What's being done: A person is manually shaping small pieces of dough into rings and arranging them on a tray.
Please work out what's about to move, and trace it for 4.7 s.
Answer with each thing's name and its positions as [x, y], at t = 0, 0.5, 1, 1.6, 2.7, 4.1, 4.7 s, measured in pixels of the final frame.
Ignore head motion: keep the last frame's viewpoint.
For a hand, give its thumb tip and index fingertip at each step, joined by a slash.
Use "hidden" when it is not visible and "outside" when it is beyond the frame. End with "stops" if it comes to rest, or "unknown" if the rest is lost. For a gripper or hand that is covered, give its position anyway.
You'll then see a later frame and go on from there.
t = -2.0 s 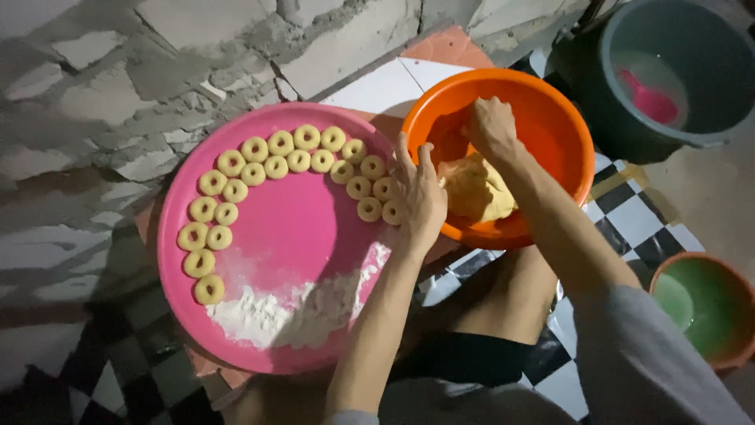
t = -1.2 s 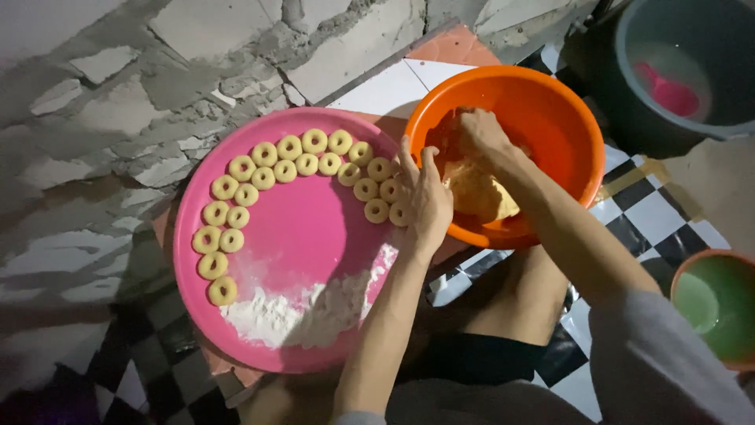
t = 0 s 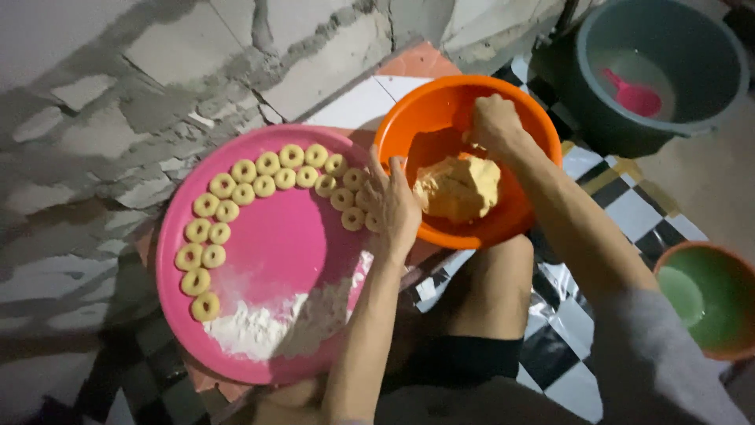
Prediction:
small piece of dough: hidden hidden [440, 140] [424, 162] [427, 166] [426, 193] [425, 182]
left hand: [412, 192]/[405, 165] [418, 185]/[404, 165] [411, 161]/[394, 146] [423, 155]/[437, 160] [438, 172]/[422, 156] [433, 192]/[441, 186] [429, 170]/[443, 168]
right hand: [468, 144]/[480, 133] [475, 130]/[481, 117] [445, 140]/[438, 133] [484, 141]/[485, 136] [435, 143]/[432, 145] [455, 120]/[449, 111] [479, 151]/[466, 136]

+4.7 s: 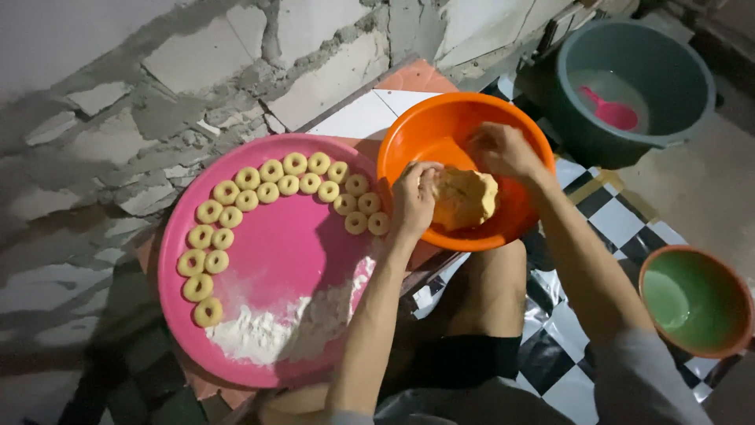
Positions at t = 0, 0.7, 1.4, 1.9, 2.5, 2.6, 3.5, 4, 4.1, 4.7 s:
small piece of dough: [427, 181] [426, 172] [425, 174] [429, 174] [430, 180] [423, 180] [432, 173] [429, 181] [427, 185] [359, 222]
left hand: [430, 169]/[443, 168] [439, 180]/[425, 160] [436, 165]/[439, 178] [433, 165]/[435, 161] [429, 191]/[425, 162] [425, 185]/[420, 159] [447, 170]/[436, 155] [420, 168]/[434, 170] [409, 153]/[426, 187] [347, 200]/[348, 192]
right hand: [475, 153]/[462, 139] [473, 158]/[472, 141] [440, 168]/[438, 159] [446, 178]/[440, 169] [453, 147]/[445, 145] [458, 134]/[453, 133] [435, 185]/[429, 160] [441, 175]/[443, 171] [439, 173]/[441, 169] [447, 184]/[452, 175]

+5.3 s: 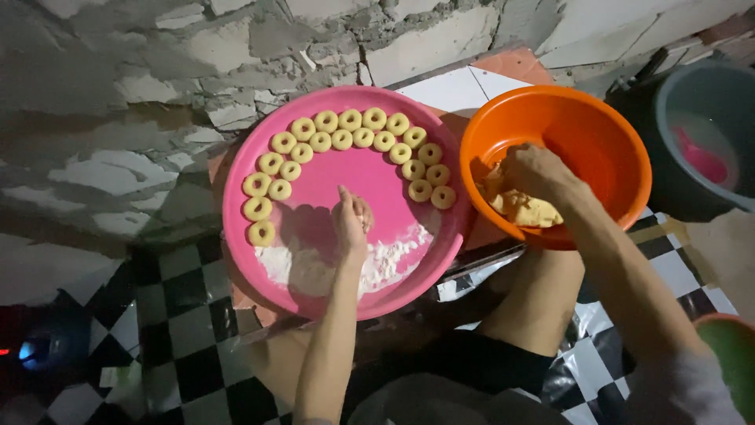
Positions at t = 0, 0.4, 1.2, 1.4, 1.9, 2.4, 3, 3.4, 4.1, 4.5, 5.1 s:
small piece of dough: [360, 214] [354, 210] [360, 202] [365, 201] [356, 203] [335, 217] [342, 209] [363, 199] [359, 193] [337, 212] [326, 205]
left hand: [337, 187]/[358, 215] [321, 190]/[353, 197] [346, 187]/[357, 183] [340, 188]/[359, 181] [356, 180]/[355, 177] [300, 196]/[328, 218] [330, 203]/[325, 188] [344, 177]/[369, 162] [365, 189]/[369, 180] [322, 199]/[346, 220] [329, 190]/[326, 181]
right hand: [503, 182]/[506, 173] [501, 170]/[501, 164] [524, 117]/[519, 123] [421, 180]/[409, 165] [363, 210]/[357, 205] [369, 204]/[357, 192] [355, 221]/[363, 213] [352, 215]/[358, 197] [366, 187]/[354, 199] [352, 206]/[363, 220] [358, 201]/[356, 206]

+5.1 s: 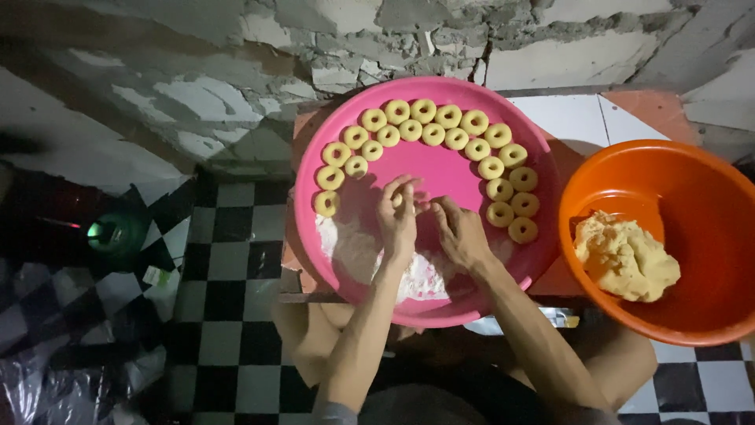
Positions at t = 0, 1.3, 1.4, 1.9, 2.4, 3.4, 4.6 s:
orange plastic bowl: [672, 241] [672, 241] [672, 241] [673, 243] [673, 202] [665, 191] [665, 191]
small piece of dough: [400, 201] [453, 196] [455, 200] [424, 203] [420, 205] [421, 208] [412, 212]
left hand: [409, 186]/[408, 176] [458, 214]/[455, 179] [468, 221]/[455, 179] [423, 197]/[430, 205] [419, 202]/[423, 216] [419, 193]/[428, 216] [400, 188]/[409, 204]
right hand: [434, 208]/[429, 210] [455, 195]/[450, 225] [455, 188]/[450, 220] [665, 281]/[664, 267] [661, 246]/[654, 244] [423, 225]/[429, 239] [429, 230]/[427, 234]

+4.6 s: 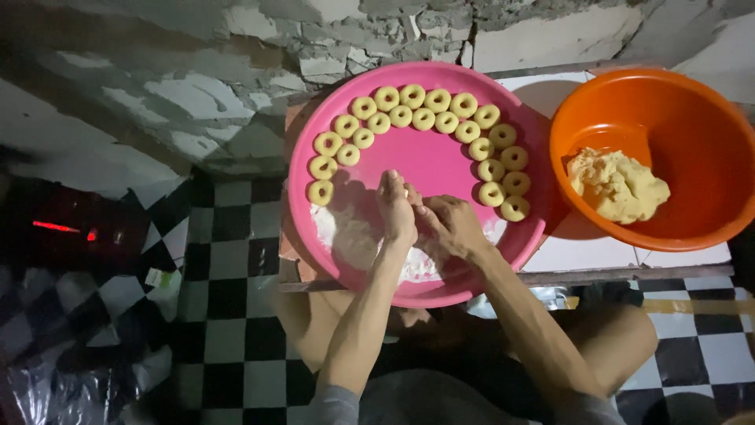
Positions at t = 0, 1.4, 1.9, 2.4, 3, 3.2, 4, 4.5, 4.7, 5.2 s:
small piece of dough: [405, 194] [426, 180] [425, 178] [431, 178] [396, 195] [395, 198] [386, 186] [405, 196] [402, 197] [424, 181]
left hand: [391, 170]/[401, 186] [409, 181]/[417, 158] [419, 174]/[420, 161] [426, 179]/[424, 165] [373, 172]/[396, 194] [376, 168]/[393, 181] [388, 158]/[384, 168] [384, 176]/[405, 194] [393, 174]/[389, 175] [421, 182]/[423, 170]
right hand: [421, 210]/[421, 215] [409, 180]/[403, 180] [412, 181]/[410, 175] [427, 165]/[424, 151] [413, 187]/[403, 169] [413, 186]/[411, 190] [416, 183]/[416, 209] [418, 182]/[419, 211] [410, 184]/[410, 208] [437, 172]/[406, 181]

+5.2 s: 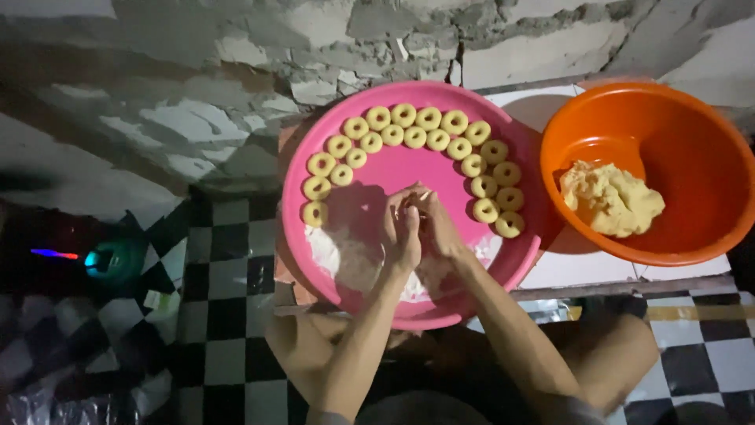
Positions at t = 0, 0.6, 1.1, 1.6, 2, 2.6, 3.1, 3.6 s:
small piece of dough: [419, 202] [427, 197] [403, 198] [385, 214] [395, 216] [393, 219] [426, 190] [426, 196]
left hand: [414, 205]/[417, 191] [430, 195]/[430, 184] [402, 194]/[408, 197] [375, 201]/[381, 208] [400, 198]/[390, 185] [348, 203]/[380, 226] [389, 190]/[415, 179] [426, 210]/[422, 180]
right hand: [432, 192]/[401, 200] [415, 191]/[415, 206] [403, 205]/[400, 210] [403, 202]/[404, 233] [415, 199]/[417, 228] [399, 214]/[403, 203] [416, 196]/[421, 171] [426, 194]/[420, 213]

